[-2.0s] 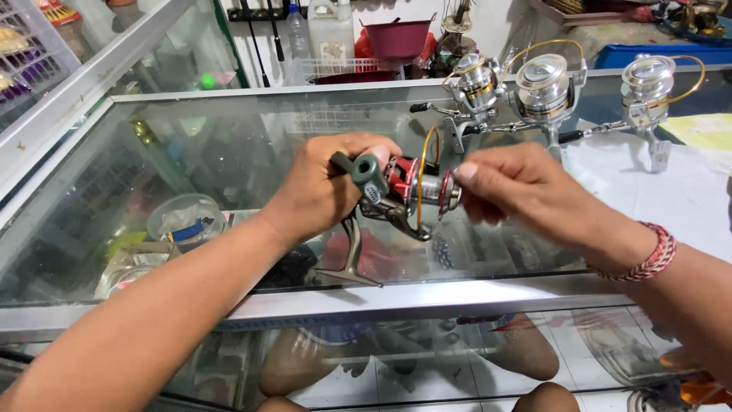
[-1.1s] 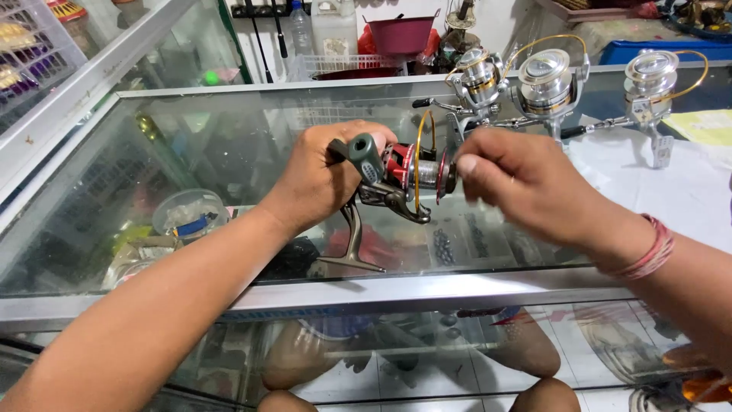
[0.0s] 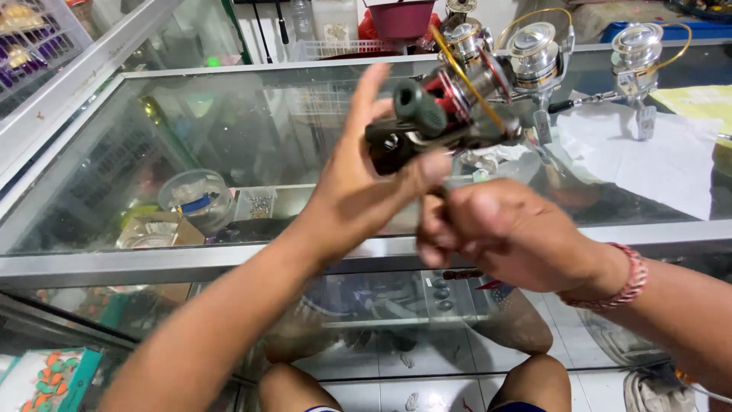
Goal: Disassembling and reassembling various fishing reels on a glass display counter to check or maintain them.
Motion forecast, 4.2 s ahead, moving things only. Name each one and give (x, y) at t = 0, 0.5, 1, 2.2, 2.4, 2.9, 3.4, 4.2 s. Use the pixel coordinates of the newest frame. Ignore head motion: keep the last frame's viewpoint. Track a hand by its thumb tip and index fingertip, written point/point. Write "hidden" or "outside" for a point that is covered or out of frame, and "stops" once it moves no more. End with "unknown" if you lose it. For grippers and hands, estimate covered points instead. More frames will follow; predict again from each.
red and dark gray spinning reel: (444, 112) (467, 108) (463, 109) (470, 97) (471, 96) (482, 89) (448, 108) (395, 128)
right hand: (480, 203)/(497, 248) (491, 179)/(525, 220) (481, 176)/(515, 218) (508, 174)/(525, 216) (496, 176)/(519, 217) (488, 175)/(496, 219) (452, 197)/(483, 235) (440, 121)/(403, 122)

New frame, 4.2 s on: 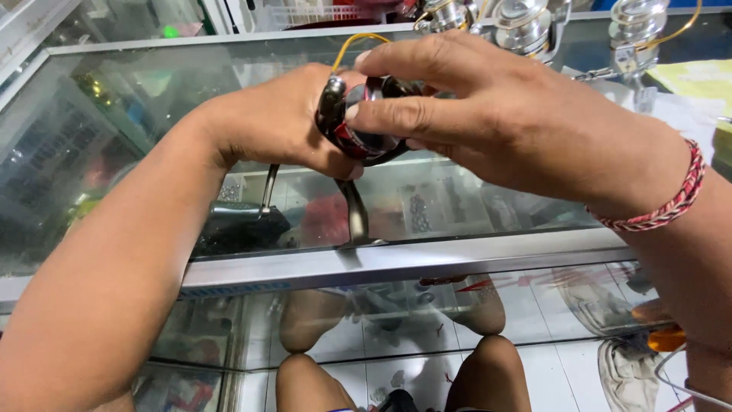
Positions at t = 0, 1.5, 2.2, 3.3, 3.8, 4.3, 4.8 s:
red and dark gray spinning reel: (357, 124) (363, 137) stops
left hand: (351, 173)/(356, 133) (351, 170)/(384, 133) (360, 155)/(382, 143) (349, 124)/(390, 135) (366, 158)/(390, 137) (356, 132)/(392, 135) (356, 140)/(389, 137)
right hand: (408, 116)/(362, 120) (414, 107)/(386, 90) (418, 134)/(420, 112) (418, 131)/(420, 107) (428, 137)/(418, 115) (441, 116)/(423, 110) (430, 121)/(419, 105)

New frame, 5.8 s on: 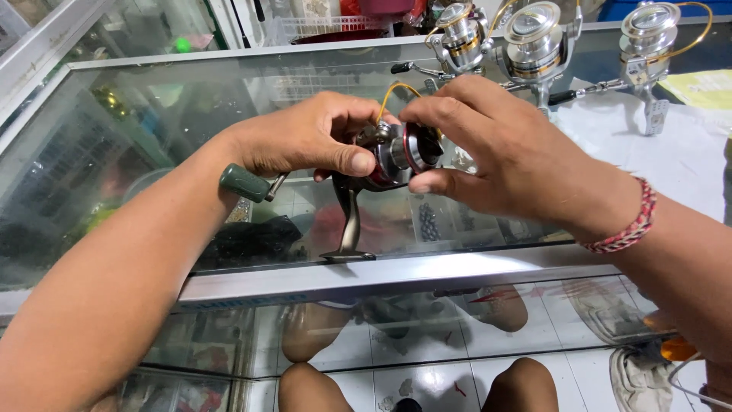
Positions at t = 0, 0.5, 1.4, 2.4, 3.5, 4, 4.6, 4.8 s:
red and dark gray spinning reel: (381, 157) (390, 151) (389, 146) (388, 147) (391, 149) (381, 149) (368, 65) (377, 70)
left hand: (371, 164)/(402, 146) (381, 165)/(403, 151) (388, 158)/(401, 152) (389, 162)/(397, 154) (384, 177)/(402, 156) (373, 196)/(391, 159) (393, 100)/(375, 67) (406, 116)/(400, 50)
right hand: (414, 188)/(406, 116) (430, 135)/(449, 140) (440, 135)/(436, 129) (427, 188)/(413, 105) (518, 373)/outside (496, 187)/(471, 167) (442, 212)/(395, 187) (424, 171)/(466, 201)

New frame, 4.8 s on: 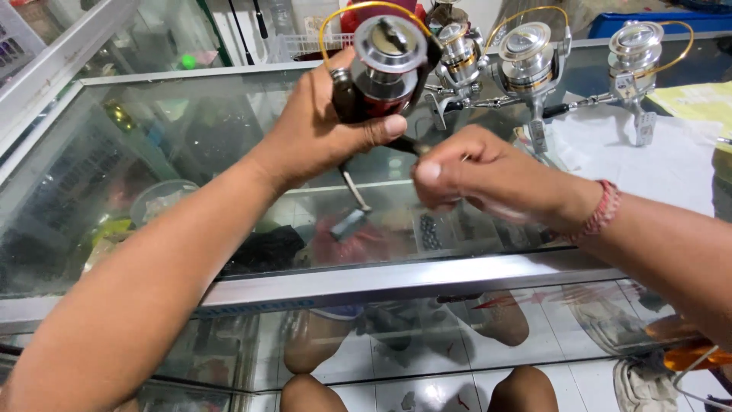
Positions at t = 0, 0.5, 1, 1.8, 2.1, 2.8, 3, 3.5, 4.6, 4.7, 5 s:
red and dark gray spinning reel: (380, 86) (466, 36) (447, 45) (412, 80) (403, 95) (405, 113) (395, 118) (276, 118) (264, 115) (259, 114) (232, 115)
left hand: (408, 128)/(400, 67) (408, 153)/(370, 168) (321, 116)/(287, 116) (345, 151)/(339, 155) (352, 156)/(328, 152) (428, 124)/(400, 79) (406, 127)/(387, 109) (280, 131)/(268, 109) (264, 205)/(263, 199) (237, 214)/(245, 210) (224, 219)/(222, 213)
right hand: (424, 178)/(465, 206) (519, 88)/(537, 137) (514, 114)/(538, 160) (421, 202)/(419, 190) (405, 209)/(419, 201) (395, 225)/(403, 212) (394, 230)/(386, 199) (497, 71)/(496, 74) (482, 126)/(466, 99) (482, 120)/(470, 99) (481, 107)/(470, 101)

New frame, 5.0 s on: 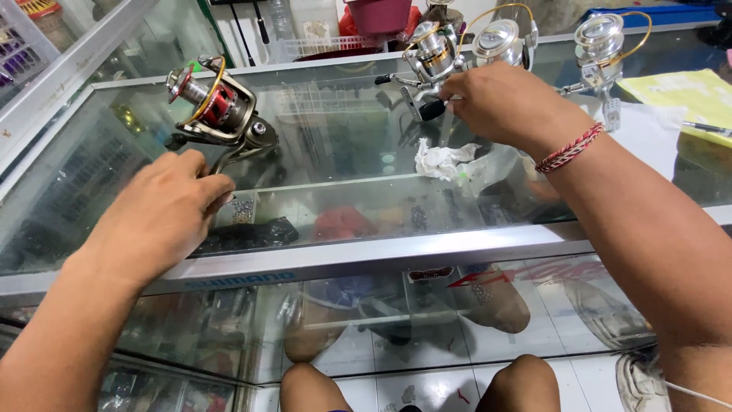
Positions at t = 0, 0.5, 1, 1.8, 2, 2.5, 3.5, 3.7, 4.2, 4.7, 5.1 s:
red and dark gray spinning reel: (226, 112) (223, 113) (192, 118) stops
small silver and gold spinning reel: (431, 56) (431, 56) (431, 56) (423, 65) (396, 75) (366, 93) (360, 78) (345, 97) (354, 138) (365, 149) (366, 149)
crumpled white tissue: (441, 160) (441, 160) (441, 160) (441, 160) (441, 160) (441, 160) hidden hidden (437, 113) (428, 125) (421, 126)
left hand: (220, 206)/(218, 201) (241, 175)/(211, 170) (189, 174)/(175, 170) (353, 138)/(347, 102) (369, 135)/(353, 65) (365, 141)/(357, 66) (319, 64)/(340, 50) (318, 100)/(373, 68) (366, 165)/(389, 146) (373, 151)/(383, 161) (375, 146)/(374, 164)
right hand: (456, 99)/(447, 95) (457, 94)/(463, 113) (462, 97)/(466, 114) (413, 123)/(406, 113) (408, 135)/(395, 123) (410, 119)/(415, 125) (408, 167)/(394, 169) (404, 190)/(387, 190) (411, 127)/(412, 131) (398, 143)/(404, 138) (391, 133)/(379, 138)

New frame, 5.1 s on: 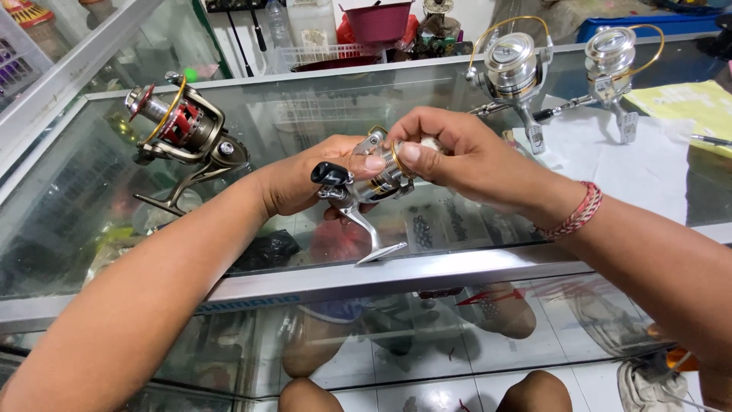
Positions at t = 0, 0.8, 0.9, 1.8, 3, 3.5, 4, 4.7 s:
crumpled white tissue: (432, 145) (428, 148) (436, 165) (428, 149) (461, 200) stops
left hand: (383, 165)/(380, 181) (384, 165)/(388, 184) (386, 165)/(399, 180) (387, 162)/(390, 181) (387, 162)/(388, 186) (387, 163)/(395, 185) (386, 164)/(390, 184) (385, 161)/(383, 184)
right hand: (400, 152)/(386, 156) (414, 151)/(391, 151) (405, 132)/(393, 154) (425, 167)/(398, 153) (421, 153)/(407, 147) (422, 139)/(419, 144) (412, 155)/(419, 154) (426, 155)/(407, 153)

